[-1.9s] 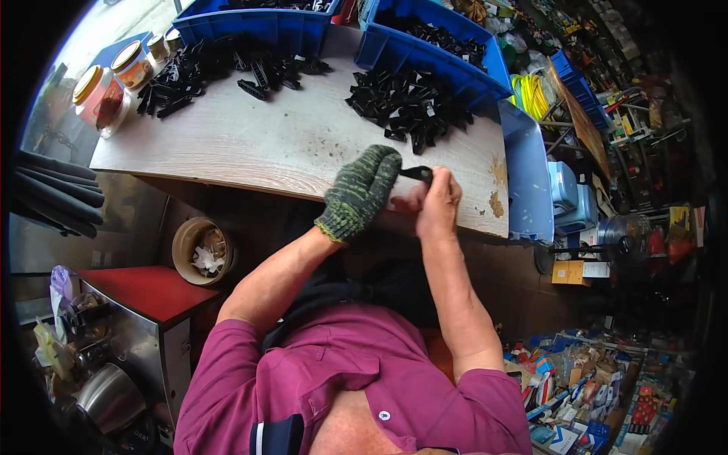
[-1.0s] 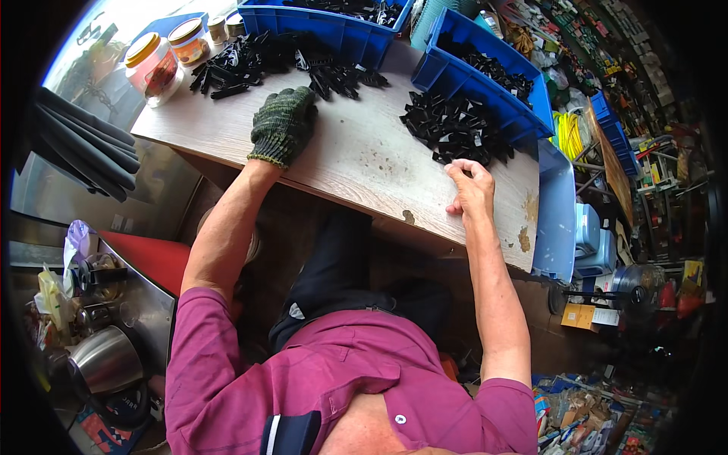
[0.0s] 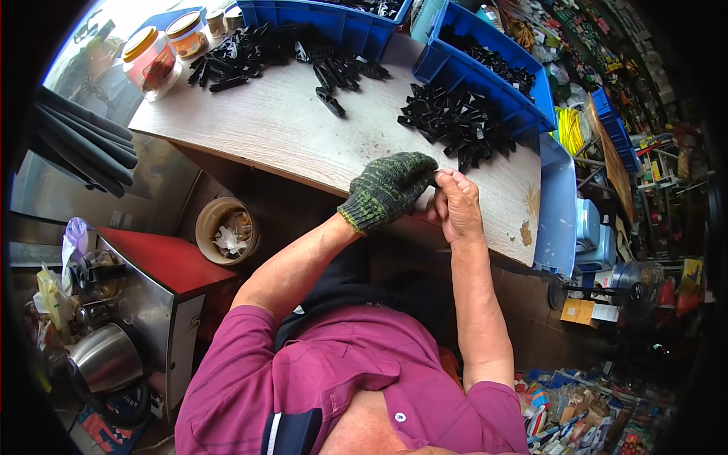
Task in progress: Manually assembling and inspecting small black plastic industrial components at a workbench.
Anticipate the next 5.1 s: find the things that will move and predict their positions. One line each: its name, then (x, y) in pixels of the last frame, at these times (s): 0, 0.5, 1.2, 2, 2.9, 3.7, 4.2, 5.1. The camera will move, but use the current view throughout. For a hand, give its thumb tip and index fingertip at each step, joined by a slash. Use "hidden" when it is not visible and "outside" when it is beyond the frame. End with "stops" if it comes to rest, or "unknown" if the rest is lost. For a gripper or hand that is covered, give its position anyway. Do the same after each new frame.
long black plastic clip lever: (330, 102) (330, 102) (341, 113) (428, 183) (531, 185) hidden hidden hidden
short black plastic clip piece: hidden hidden (437, 177) (440, 180) (539, 194) hidden hidden hidden
short black plastic clip piece: hidden hidden hidden hidden hidden (437, 153) (439, 166) (443, 171)
left hand: (424, 176)/(430, 160) (421, 161)/(421, 151) (333, 115)/(327, 106) (418, 179)/(419, 167) (407, 121)/(417, 115) (427, 161)/(437, 134) (397, 130)/(392, 104) (301, 94)/(291, 93)
right hand: (437, 172)/(431, 177) (433, 165)/(424, 168) (450, 166)/(439, 179) (454, 170)/(439, 182) (547, 193)/(536, 202) (439, 156)/(429, 159) (451, 161)/(437, 177) (457, 165)/(443, 182)

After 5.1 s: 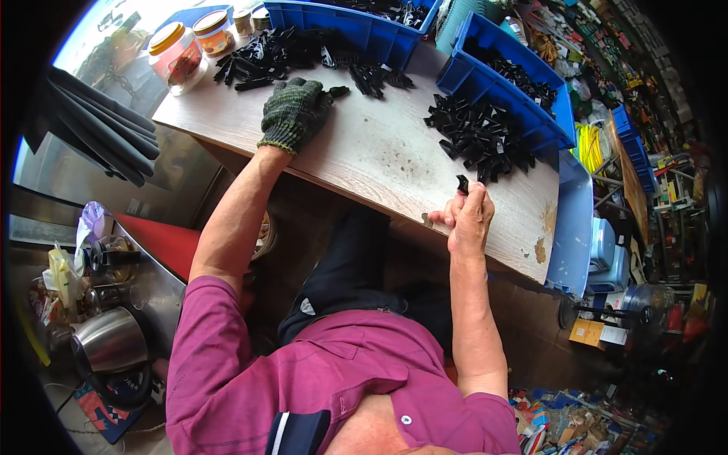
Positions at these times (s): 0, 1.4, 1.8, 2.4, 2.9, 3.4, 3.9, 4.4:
short black plastic clip piece: (462, 183) (465, 184) (466, 188) (465, 189) (468, 196) (554, 213) hidden hidden
long black plastic clip lever: (337, 92) (445, 182) (452, 190) (451, 189) (463, 194) (546, 204) hidden hidden
left hand: (326, 98)/(316, 96) (429, 175)/(430, 165) (438, 179)/(441, 173) (440, 174)/(443, 175) (456, 190)/(457, 177) (433, 127)/(436, 119) (432, 123)/(427, 120) (451, 168)/(454, 163)
right hand: (476, 178)/(461, 195) (478, 181)/(467, 196) (479, 183)/(468, 197) (476, 183)/(467, 198) (477, 190)/(470, 207) (566, 210)/(556, 215) (508, 183)/(502, 186) (461, 168)/(457, 169)

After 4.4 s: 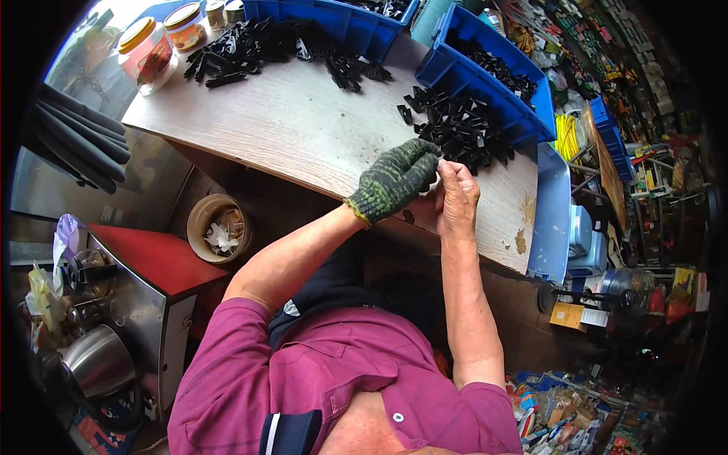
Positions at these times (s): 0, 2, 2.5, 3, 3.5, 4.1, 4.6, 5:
short black plastic clip piece: hidden (446, 175) (447, 179) (502, 194) (540, 206) hidden hidden hidden
long black plastic clip lever: (338, 74) (386, 146) (436, 181) (495, 189) (532, 197) hidden hidden hidden
left hand: (432, 163)/(434, 158) (371, 151)/(369, 141) (421, 179)/(423, 167) (435, 181)/(440, 166) (396, 123)/(405, 112) (410, 145)/(411, 135) (429, 165)/(430, 147) (420, 170)/(424, 155)
right hand: (442, 162)/(438, 164) (460, 168)/(446, 177) (460, 172)/(446, 183) (461, 176)/(454, 193) (552, 203)/(539, 208) (439, 158)/(438, 157) (439, 159)/(431, 158) (433, 160)/(424, 163)

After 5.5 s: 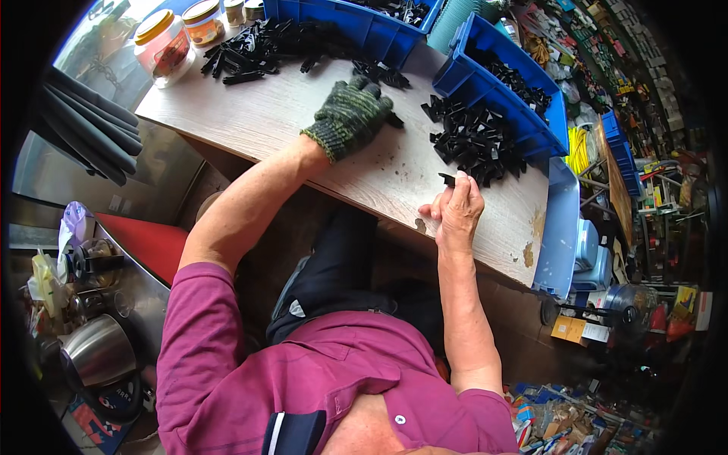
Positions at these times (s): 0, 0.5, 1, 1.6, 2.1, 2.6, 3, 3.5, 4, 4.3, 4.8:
short black plastic clip piece: (448, 180) (449, 181) (457, 185) (457, 188) (454, 187) (459, 191) (468, 194) hidden hidden hidden hidden
long black plastic clip lever: (391, 118) (398, 135) (443, 188) (448, 187) (441, 188) (445, 186) (454, 189) hidden hidden hidden hidden
left hand: (377, 115)/(381, 106) (385, 136)/(385, 125) (427, 186)/(429, 173) (444, 185)/(447, 167) (433, 178)/(438, 167) (438, 163)/(444, 150) (424, 124)/(429, 115) (423, 126)/(420, 126) (450, 176)/(450, 165) (446, 164)/(447, 163) (446, 179)/(446, 183)
right hand: (460, 170)/(449, 185) (465, 172)/(452, 190) (473, 178)/(457, 191) (468, 183)/(456, 195) (467, 181)/(455, 193) (471, 181)/(463, 196) (482, 186)/(469, 199) (546, 206)/(540, 207) (456, 174)/(452, 174) (455, 174)/(448, 172) (455, 178)/(448, 181)

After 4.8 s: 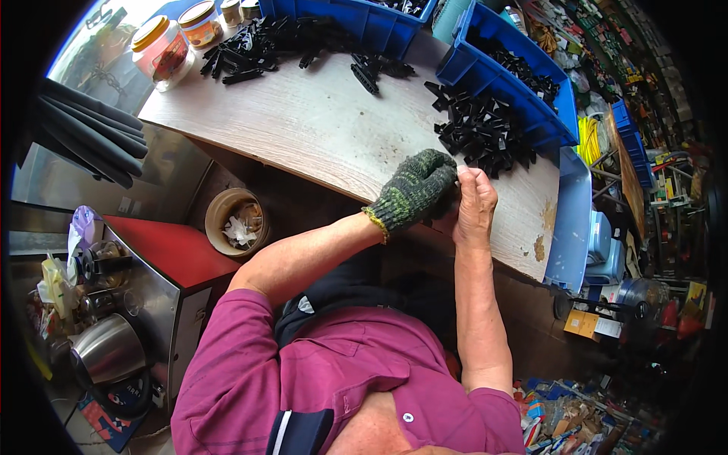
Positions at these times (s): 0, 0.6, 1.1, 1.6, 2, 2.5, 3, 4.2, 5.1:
long black plastic clip lever: (364, 78) hidden hidden (366, 92) (394, 153) (444, 179) (456, 185) hidden hidden
left hand: (454, 171)/(455, 175) (404, 108)/(394, 88) (352, 86)/(348, 82) (361, 102)/(360, 92) (387, 145)/(386, 135) (429, 182)/(431, 167) (452, 182)/(452, 167) (458, 187)/(460, 173) (459, 161)/(457, 150)
right hand: (464, 170)/(457, 174) (469, 166)/(460, 180) (475, 168)/(462, 179) (475, 169)/(462, 176) (475, 169)/(461, 175) (486, 171)/(468, 184) (477, 175)/(468, 190) (481, 168)/(485, 180) (467, 173)/(457, 180)

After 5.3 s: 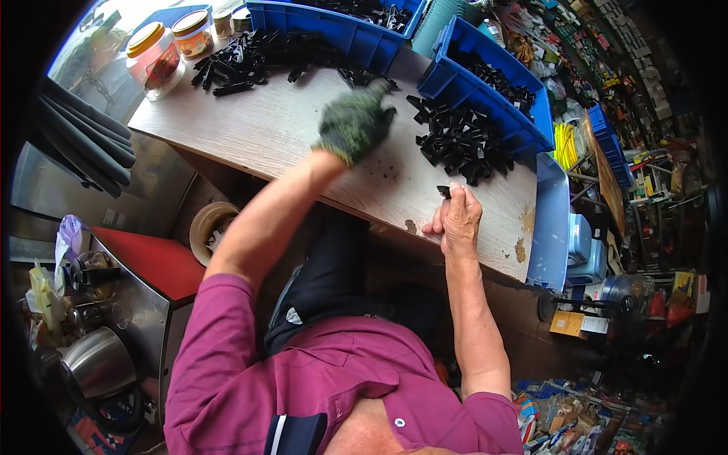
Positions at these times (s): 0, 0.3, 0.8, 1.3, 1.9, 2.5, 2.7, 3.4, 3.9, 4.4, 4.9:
short black plastic clip piece: (445, 191) (451, 192) (456, 193) (451, 197) (502, 200) (538, 204) hidden hidden hidden hidden hidden
long black plastic clip lever: (361, 95) (380, 122) (416, 177) (442, 199) (498, 195) (536, 194) hidden hidden hidden hidden hidden
left hand: (390, 112)/(383, 92) (357, 108)/(357, 94) (401, 182)/(404, 166) (433, 199)/(434, 187) (445, 201)/(447, 180) (445, 206)/(446, 190) (446, 208)/(448, 192) (454, 186)/(459, 168) (429, 172)/(435, 157) (440, 191)/(444, 174) (442, 201)/(441, 189)
right hand: (452, 180)/(445, 196) (461, 182)/(451, 197) (471, 184)/(454, 202) (467, 189)/(452, 200) (465, 194)/(458, 211) (509, 180)/(504, 192) (473, 164)/(474, 173) (465, 185)/(461, 191) (470, 185)/(466, 190) (455, 192)/(462, 195) (457, 184)/(450, 195)

